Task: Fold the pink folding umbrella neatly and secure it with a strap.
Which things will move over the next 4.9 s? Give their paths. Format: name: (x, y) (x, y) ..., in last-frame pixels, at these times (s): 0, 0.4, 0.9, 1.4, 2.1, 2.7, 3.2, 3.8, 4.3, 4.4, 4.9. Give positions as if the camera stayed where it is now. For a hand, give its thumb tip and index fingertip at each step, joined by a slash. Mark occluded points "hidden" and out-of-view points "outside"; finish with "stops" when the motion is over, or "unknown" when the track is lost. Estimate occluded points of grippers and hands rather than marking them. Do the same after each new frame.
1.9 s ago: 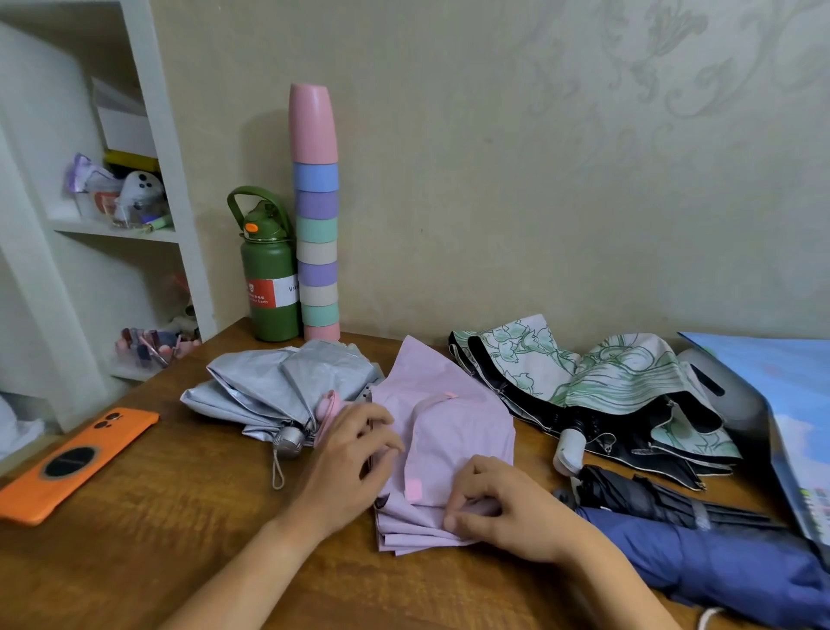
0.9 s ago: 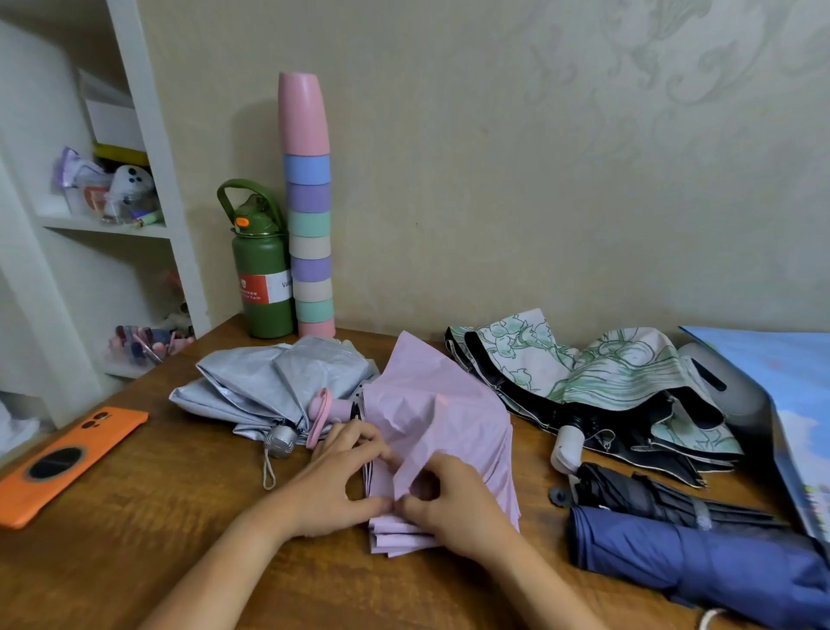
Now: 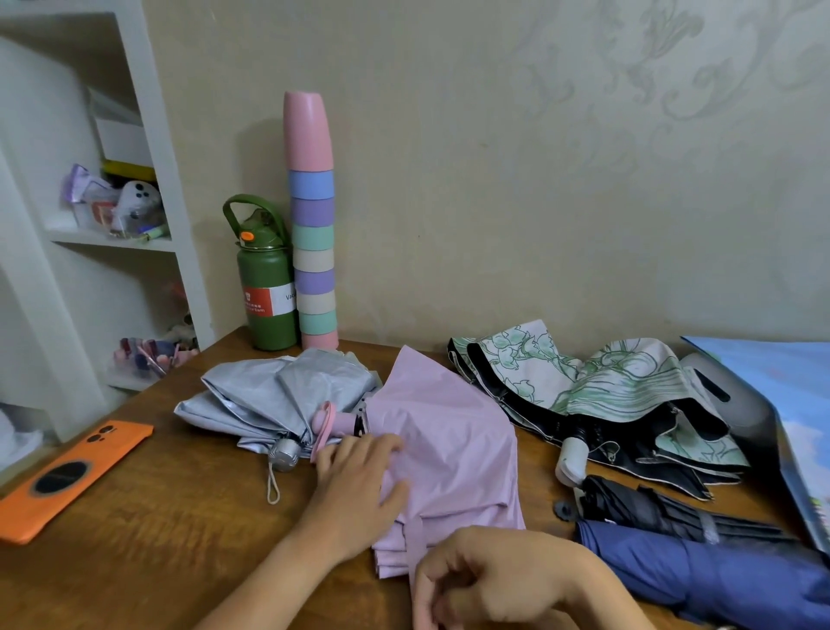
left hand: (402, 479)/(406, 451) (404, 498)/(410, 435) (407, 492)/(431, 429) (406, 494)/(429, 431) (379, 439)/(397, 453) (395, 465)/(389, 481) (394, 450)/(400, 459) (389, 459)/(377, 465) (425, 498)/(440, 438) (421, 505)/(431, 441) (419, 521)/(430, 451)
right hand: (428, 602)/(419, 618) (494, 420)/(495, 404) (487, 353)/(508, 355) (466, 392)/(485, 367) (484, 477)/(479, 447) (510, 485)/(490, 460) (516, 479)/(508, 462) (505, 475)/(500, 474) (501, 503)/(484, 509) (498, 497)/(480, 502) (470, 386)/(482, 383)

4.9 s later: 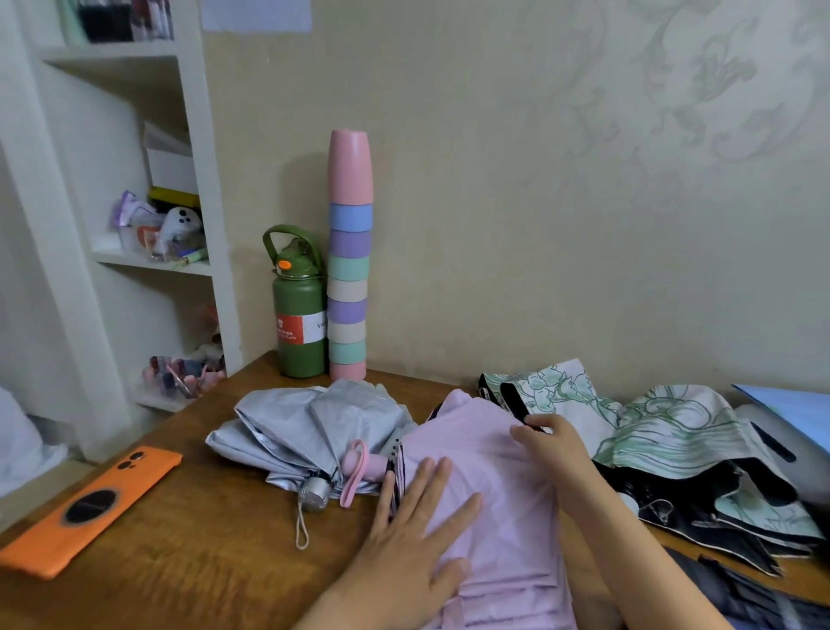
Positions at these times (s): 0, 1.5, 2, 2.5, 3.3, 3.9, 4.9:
pink folding umbrella: (482, 500) (475, 540) (475, 545) (475, 545) (470, 551) (461, 553) (459, 561)
left hand: (454, 577)/(465, 498) (444, 499)/(433, 508) (427, 501)/(422, 520) (410, 483)/(404, 511) (413, 457)/(421, 469) (403, 459)/(402, 474) (414, 477)/(434, 463)
right hand: (509, 430)/(521, 427) (515, 550)/(506, 489) (536, 524)/(525, 481) (542, 520)/(546, 519) (531, 566)/(530, 575) (497, 526)/(493, 469) (486, 563)/(491, 466)

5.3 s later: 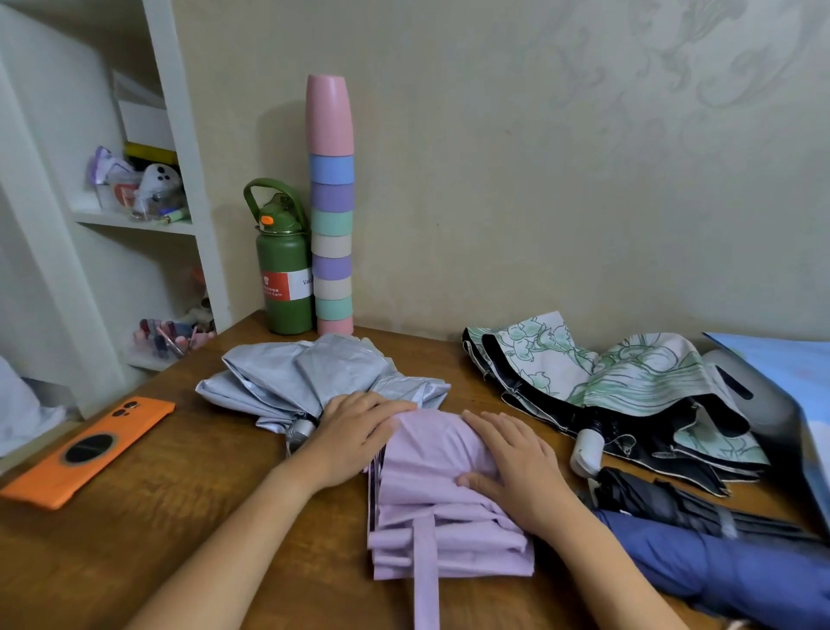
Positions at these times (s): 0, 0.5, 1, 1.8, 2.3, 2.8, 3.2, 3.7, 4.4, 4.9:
pink folding umbrella: (438, 483) (444, 479) (444, 483) (445, 482) (435, 463) (449, 420) (456, 414) (436, 431) (422, 432) (440, 425)
left hand: (393, 414)/(416, 400) (414, 453)/(434, 451) (362, 433)/(389, 431) (365, 450)/(405, 408) (394, 441)/(416, 401) (407, 430)/(403, 408) (410, 410)/(388, 425) (401, 428)/(386, 434) (400, 425)/(387, 431) (410, 411)/(376, 435)
right hand: (459, 474)/(465, 410) (459, 467)/(472, 411) (503, 446)/(489, 419) (545, 489)/(485, 424) (487, 484)/(468, 420) (496, 442)/(488, 410) (496, 440)/(515, 400) (458, 442)/(461, 392) (445, 432)/(471, 377) (456, 454)/(462, 425)

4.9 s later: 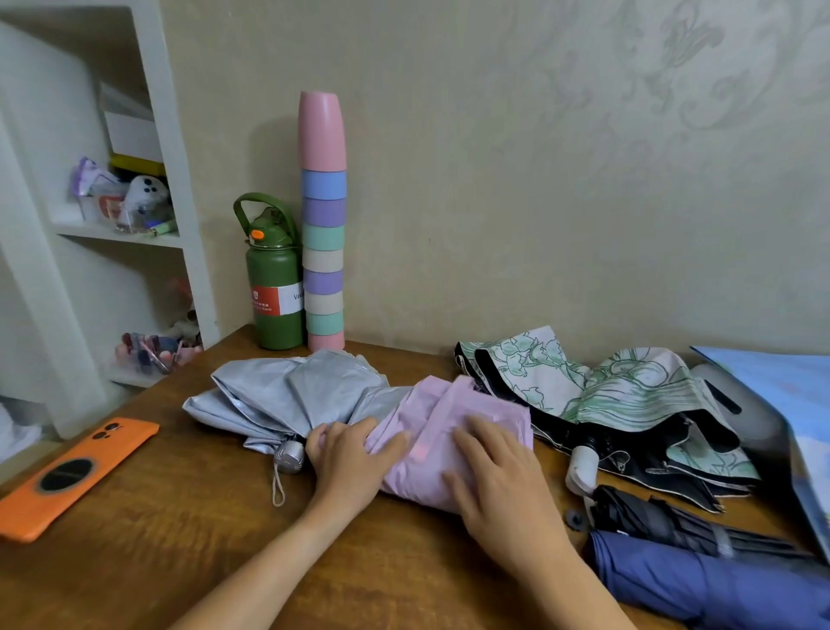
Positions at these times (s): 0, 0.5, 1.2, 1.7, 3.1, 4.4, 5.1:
pink folding umbrella: (434, 444) (428, 451) (424, 468) (426, 467) (434, 458) (443, 453) (439, 472)
left hand: (404, 430)/(369, 455) (398, 408)/(383, 447) (395, 506)/(416, 460) (395, 509)/(409, 466) (399, 473)/(431, 411) (410, 439)/(428, 416) (436, 478)/(419, 437)
right hand: (452, 474)/(457, 443) (441, 518)/(440, 459) (452, 514)/(438, 466) (486, 491)/(470, 453) (473, 478)/(490, 444) (482, 489)/(491, 451) (452, 502)/(484, 467)

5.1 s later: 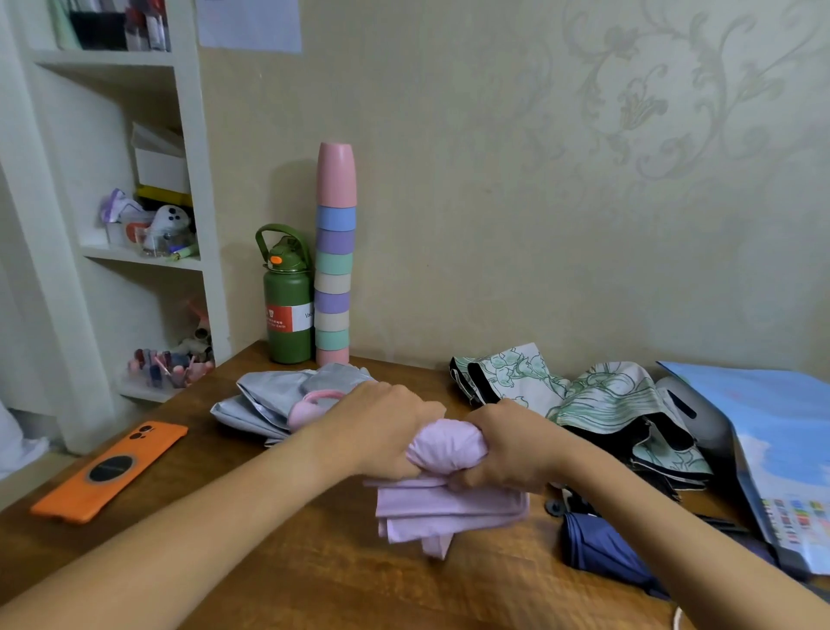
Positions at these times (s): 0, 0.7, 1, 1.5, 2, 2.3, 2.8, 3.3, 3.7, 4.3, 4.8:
pink folding umbrella: (438, 457) (425, 475) (419, 486) (432, 493) (457, 445) (446, 459) (443, 486) (441, 491) (440, 485) (430, 437) (432, 444)
left hand: (436, 461)/(422, 429) (406, 506)/(397, 489) (394, 507)/(379, 491) (426, 511)/(419, 484) (366, 452)/(375, 465) (394, 462)/(434, 447) (411, 484)/(418, 461) (422, 484)/(422, 471) (422, 481)/(419, 463) (440, 467)/(421, 457) (421, 458)/(410, 427)
right hand: (449, 482)/(475, 454) (463, 500)/(488, 471) (454, 521)/(476, 492) (443, 525)/(461, 522) (471, 443)/(470, 484) unknown

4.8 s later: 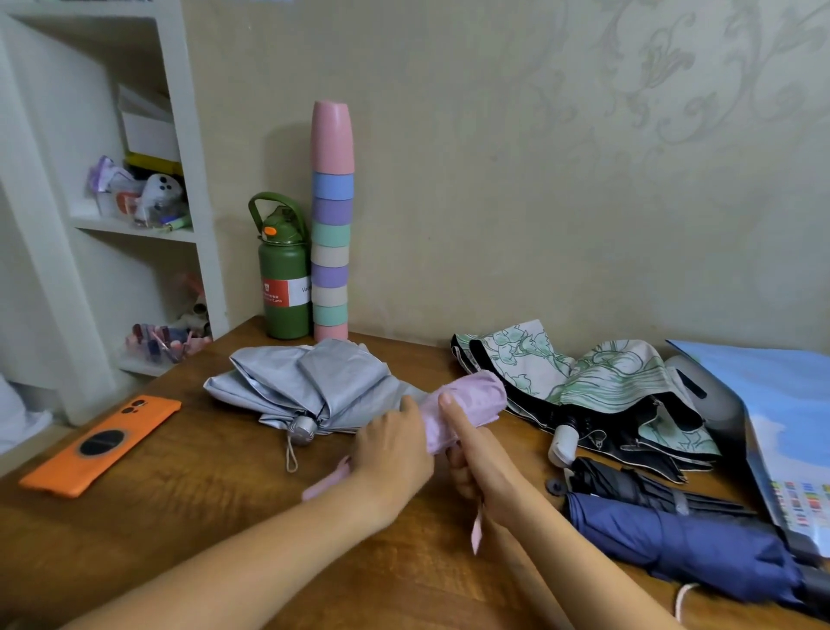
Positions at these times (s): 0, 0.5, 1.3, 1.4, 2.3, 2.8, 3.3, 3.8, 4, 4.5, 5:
pink folding umbrella: (431, 422) (446, 440) (417, 410) (414, 410) (400, 413) (440, 441) (453, 432) (432, 439) (420, 437) (428, 447) (433, 454)
left hand: (419, 436)/(408, 405) (469, 475)/(455, 466) (426, 432)/(420, 436) (426, 431)/(416, 437) (415, 429)/(408, 424) (411, 482)/(439, 411) (467, 430)/(458, 411) (454, 436)/(450, 430) (442, 427)/(437, 425) (451, 440)/(442, 434) (454, 442)/(442, 438)
right hand: (443, 395)/(461, 453) (464, 403)/(456, 428) (470, 426)/(472, 449) (471, 426)/(476, 452) (460, 415)/(468, 449) (459, 402)/(475, 450) (474, 405)/(471, 437) (477, 399)/(447, 424) (474, 410)/(487, 440) (463, 413)/(473, 440) (464, 426)/(473, 446)

